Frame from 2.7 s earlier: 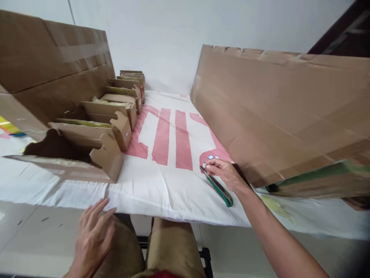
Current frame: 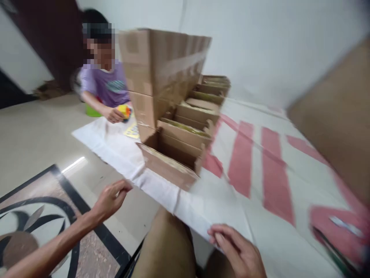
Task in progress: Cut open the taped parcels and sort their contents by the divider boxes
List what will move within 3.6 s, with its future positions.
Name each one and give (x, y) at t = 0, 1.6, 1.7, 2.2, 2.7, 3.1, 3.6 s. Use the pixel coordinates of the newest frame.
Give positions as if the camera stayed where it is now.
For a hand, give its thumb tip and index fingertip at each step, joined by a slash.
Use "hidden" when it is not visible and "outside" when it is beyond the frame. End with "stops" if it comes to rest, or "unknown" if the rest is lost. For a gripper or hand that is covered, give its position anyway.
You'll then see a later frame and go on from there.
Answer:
small blue-edged white label: (337, 222) hidden (320, 224) (287, 253) (277, 253) (279, 252) (263, 255)
small blue-edged white label: (353, 229) (353, 229) (353, 229) (353, 229) (355, 237) (316, 238) (258, 240)
left hand: (123, 187)/(129, 190) (213, 224)/(223, 226) (217, 225)/(226, 227) (286, 255)/(275, 257) (282, 257)/(263, 256) (275, 252)/(262, 252) (265, 254)/(249, 249)

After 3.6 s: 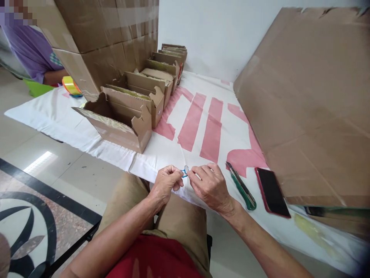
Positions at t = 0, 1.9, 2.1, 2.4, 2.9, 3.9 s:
left hand: (185, 172)/(178, 174) (91, 140)/(98, 140) (125, 186)/(132, 185) (153, 181)/(157, 176) (41, 147)/(34, 141) (119, 141)/(109, 133)

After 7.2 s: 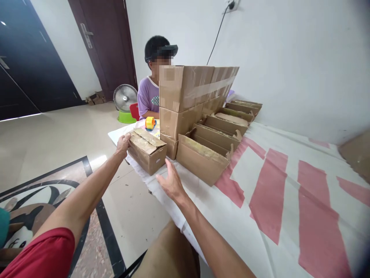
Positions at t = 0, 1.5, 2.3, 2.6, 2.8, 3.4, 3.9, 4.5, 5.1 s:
taped cardboard parcel: (147, 150) (236, 238) (235, 236) (241, 244) (242, 243) (244, 246) (241, 245) (241, 241) (244, 244)
green utility knife: outside outside outside outside outside (297, 264) (274, 249) outside outside
left hand: (132, 132)/(131, 136) (219, 219)/(202, 191) (214, 199)/(207, 184) (225, 207)/(222, 199) (217, 204)/(222, 197) (214, 200)/(223, 196) (212, 201)/(223, 197) (210, 203)/(220, 196) (220, 201)/(215, 189)
right hand: (159, 175)/(163, 159) (286, 252)/(272, 242) outside outside outside (305, 271)/(281, 237) (294, 263)/(272, 241) outside outside

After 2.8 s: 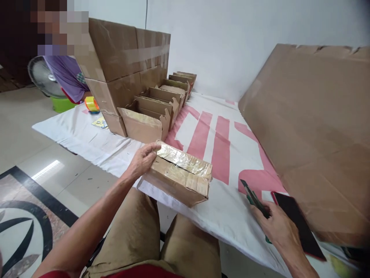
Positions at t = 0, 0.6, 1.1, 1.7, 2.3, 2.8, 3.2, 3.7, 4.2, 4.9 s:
green utility knife: (256, 202) (180, 161) (173, 160) (192, 172) (243, 182) (237, 196) (257, 220) stops
left hand: (155, 153)/(161, 148) (153, 151)/(161, 147) (153, 152)/(162, 147) (152, 154)/(160, 148) (155, 149)/(155, 144) (148, 164)/(150, 158) (150, 164)/(145, 154) (149, 163)/(146, 157) (148, 161)/(147, 155) (137, 164)/(143, 165)
right hand: (252, 204)/(256, 203) (193, 166)/(187, 156) (193, 166)/(185, 161) (215, 177)/(201, 174) (250, 185)/(243, 179) (234, 196)/(232, 191) (201, 185)/(205, 184) (207, 181)/(206, 186) (213, 183)/(210, 187) (196, 219)/(192, 211)

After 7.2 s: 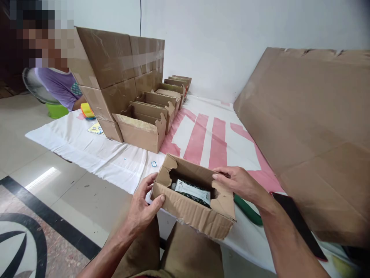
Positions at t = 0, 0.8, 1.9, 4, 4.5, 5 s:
green and white drink carton: (192, 193) (180, 185) (180, 186) (194, 194) (194, 194) (185, 186)
small blue-edged white label: (154, 164) (154, 164) (152, 161) hidden hidden (252, 188)
left hand: (161, 193)/(156, 174) (162, 197)/(167, 184) (152, 163)/(150, 164) outside (150, 237)/(165, 234) (176, 218)/(181, 206)
right hand: (211, 174)/(209, 180) (189, 187)/(186, 188) (188, 189)/(184, 186) (262, 188)/(255, 190) (258, 181)/(248, 178) (188, 194)/(183, 187)

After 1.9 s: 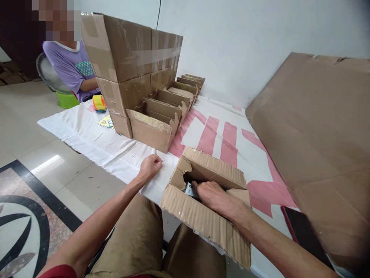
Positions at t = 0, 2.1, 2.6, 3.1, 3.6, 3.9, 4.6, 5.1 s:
green and white drink carton: (190, 190) (206, 201) (206, 201) (195, 190) (216, 182) (226, 214) (210, 190) (202, 179)
small blue-edged white label: (162, 161) hidden hidden (281, 206) hidden hidden hidden hidden
left hand: (162, 163)/(160, 164) outside (172, 248)/(189, 248) (190, 225)/(197, 214) (191, 219)/(197, 210) (202, 228)/(199, 173) (189, 200)/(182, 167) (174, 178)/(169, 146)
right hand: (198, 194)/(193, 190) (277, 202)/(267, 203) (283, 198)/(271, 192) (198, 200)/(193, 191) (212, 186)/(211, 173) (231, 226)/(205, 180) (230, 201)/(222, 168) (219, 188)/(216, 159)

